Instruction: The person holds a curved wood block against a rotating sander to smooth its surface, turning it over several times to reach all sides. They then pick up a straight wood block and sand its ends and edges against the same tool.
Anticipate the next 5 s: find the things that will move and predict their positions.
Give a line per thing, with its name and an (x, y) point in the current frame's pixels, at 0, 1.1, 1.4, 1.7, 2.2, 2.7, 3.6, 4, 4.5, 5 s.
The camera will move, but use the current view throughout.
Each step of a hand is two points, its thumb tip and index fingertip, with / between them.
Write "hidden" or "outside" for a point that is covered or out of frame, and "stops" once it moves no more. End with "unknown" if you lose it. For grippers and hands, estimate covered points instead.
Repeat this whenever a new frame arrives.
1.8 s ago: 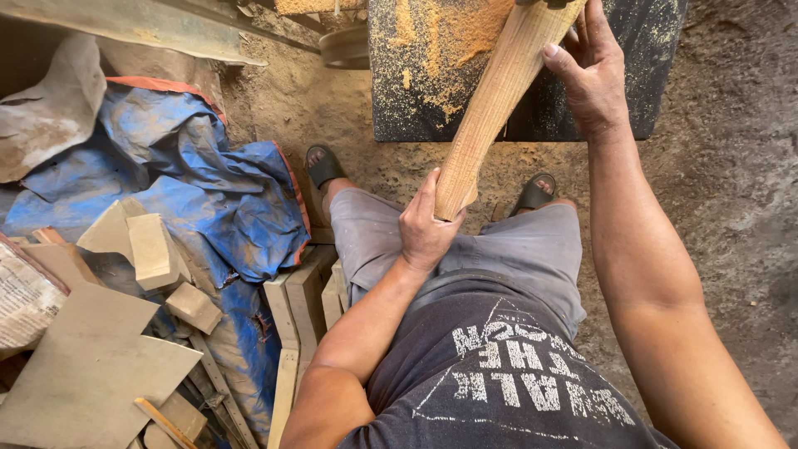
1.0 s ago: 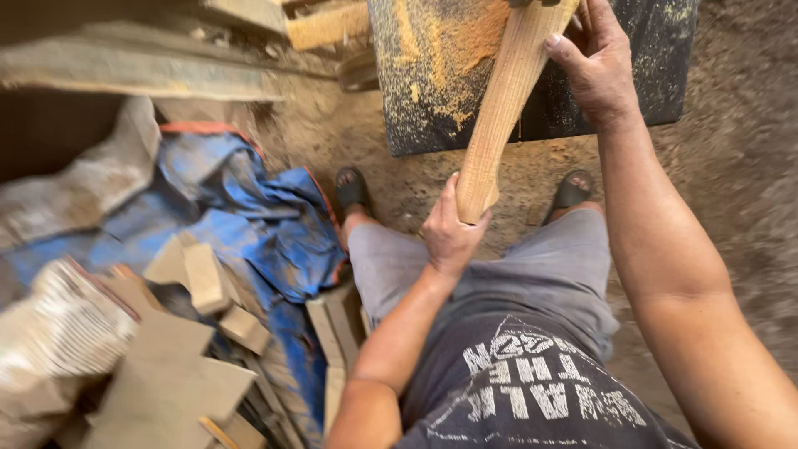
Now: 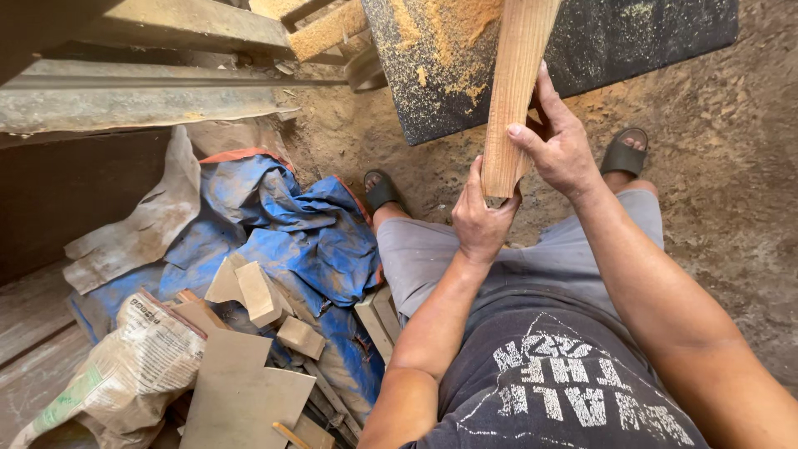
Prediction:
curved wood block: (516, 82) (522, 69) (522, 67) (521, 67) (519, 68) (522, 65) (521, 61) (522, 52) (521, 49) (520, 45)
left hand: (519, 186)/(477, 156) (525, 178)/(482, 148) (526, 177)/(483, 147) (525, 179)/(483, 146) (523, 178)/(480, 145) (525, 178)/(481, 143) (525, 174)/(482, 142) (526, 171)/(481, 138) stops
right hand: (509, 131)/(543, 61) (520, 124)/(549, 54) (520, 122)/(548, 52) (519, 119)/(546, 50) (518, 119)/(546, 49) (519, 119)/(547, 47) (517, 115)/(544, 45) (520, 110)/(547, 39) (520, 108)/(547, 36) (519, 103)/(548, 29)

